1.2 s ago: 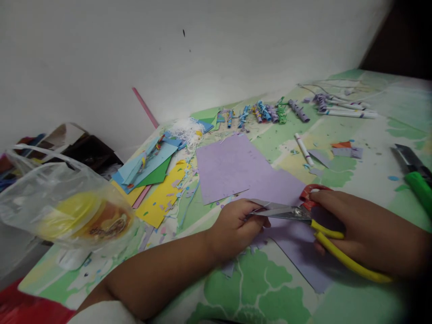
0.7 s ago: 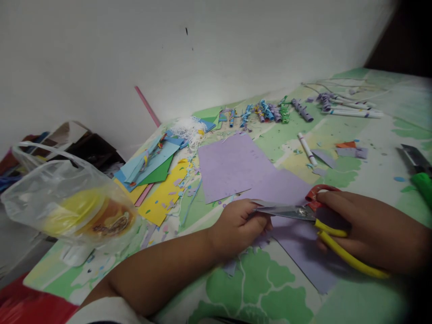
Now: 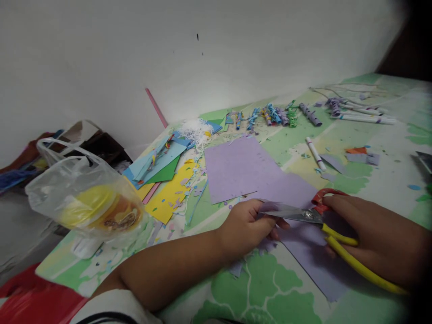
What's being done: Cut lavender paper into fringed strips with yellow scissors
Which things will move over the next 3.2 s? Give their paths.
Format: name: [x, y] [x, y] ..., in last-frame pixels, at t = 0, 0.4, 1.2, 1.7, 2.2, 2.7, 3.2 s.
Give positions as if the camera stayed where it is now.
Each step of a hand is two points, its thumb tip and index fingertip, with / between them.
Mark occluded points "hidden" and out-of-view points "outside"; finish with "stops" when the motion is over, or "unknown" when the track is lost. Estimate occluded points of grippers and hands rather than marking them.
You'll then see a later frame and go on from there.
left hand: [278, 216]/[286, 225] [278, 224]/[287, 229] [284, 212]/[281, 229] [285, 212]/[285, 229] [281, 220]/[283, 231] [289, 211]/[283, 223] [287, 208]/[281, 223]
right hand: [315, 236]/[313, 212] [319, 239]/[313, 214] [319, 232]/[316, 214] [323, 242]/[313, 214] [323, 240]/[318, 221] [325, 234]/[321, 216] [328, 226]/[325, 216]

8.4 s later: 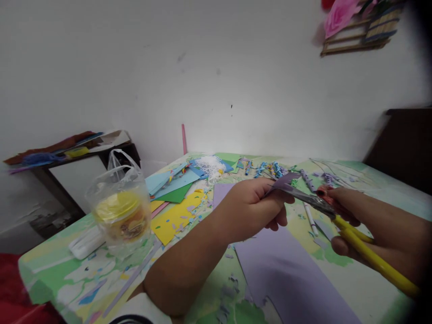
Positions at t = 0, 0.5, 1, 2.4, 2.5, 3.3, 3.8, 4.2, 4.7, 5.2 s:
fringed lavender paper strip: [283, 182] [284, 182] [285, 178] [286, 179] [284, 178] [286, 186] [288, 180] [285, 182] [287, 184] [290, 177]
left hand: [284, 199]/[287, 209] [285, 204]/[291, 211] [286, 198]/[287, 213] [283, 198]/[286, 214] [284, 195]/[285, 212] [282, 201]/[286, 216] [284, 202]/[289, 215] [279, 197]/[282, 212] [281, 200]/[284, 216] [283, 209]/[286, 220]

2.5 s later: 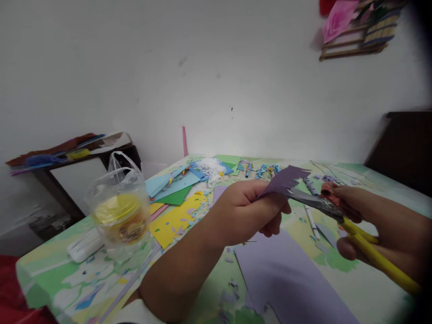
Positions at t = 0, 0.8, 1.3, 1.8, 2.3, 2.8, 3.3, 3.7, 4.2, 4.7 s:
scissors with yellow and red handles: [339, 213] [332, 218] [335, 216] [331, 217] [334, 218] [332, 219] [330, 219] [329, 214] [325, 208] [323, 216]
fringed lavender paper strip: [283, 180] [286, 189] [288, 183] [285, 184] [287, 187] [290, 179] [282, 187] [276, 171] [264, 160] [282, 170]
left hand: [283, 197]/[284, 215] [281, 204]/[286, 219] [283, 205]/[288, 218] [278, 199]/[282, 215] [281, 203]/[284, 219] [283, 212]/[286, 223] [275, 197]/[279, 215] [271, 186]/[271, 204] [263, 185]/[267, 193] [274, 192]/[273, 208]
right hand: [322, 233]/[317, 209] [318, 242]/[308, 214] [317, 236]/[318, 217] [318, 237]/[307, 208] [317, 238]/[313, 215] unknown

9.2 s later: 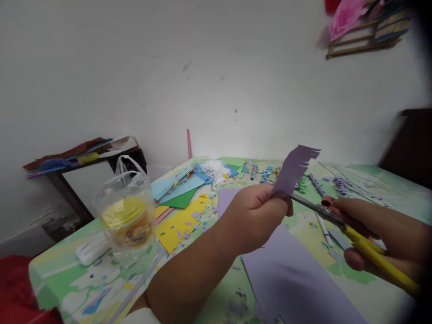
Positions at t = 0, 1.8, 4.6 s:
scissors with yellow and red handles: [342, 224] [344, 226] [352, 221]
right hand: [331, 245]/[327, 220] [335, 247]/[326, 223] [340, 241]/[339, 221]

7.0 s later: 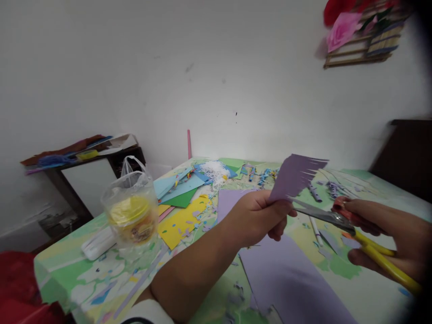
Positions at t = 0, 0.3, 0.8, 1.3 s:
scissors with yellow and red handles: [350, 227] [339, 227] [336, 226] [336, 224]
fringed lavender paper strip: [294, 176] [300, 183] [301, 182] [304, 189]
left hand: [291, 203]/[291, 218] [289, 206]/[290, 220] [287, 216]/[290, 223] [292, 207]/[292, 219]
right hand: [341, 246]/[332, 215] [330, 247]/[319, 218] [326, 246]/[324, 227] [332, 244]/[324, 223]

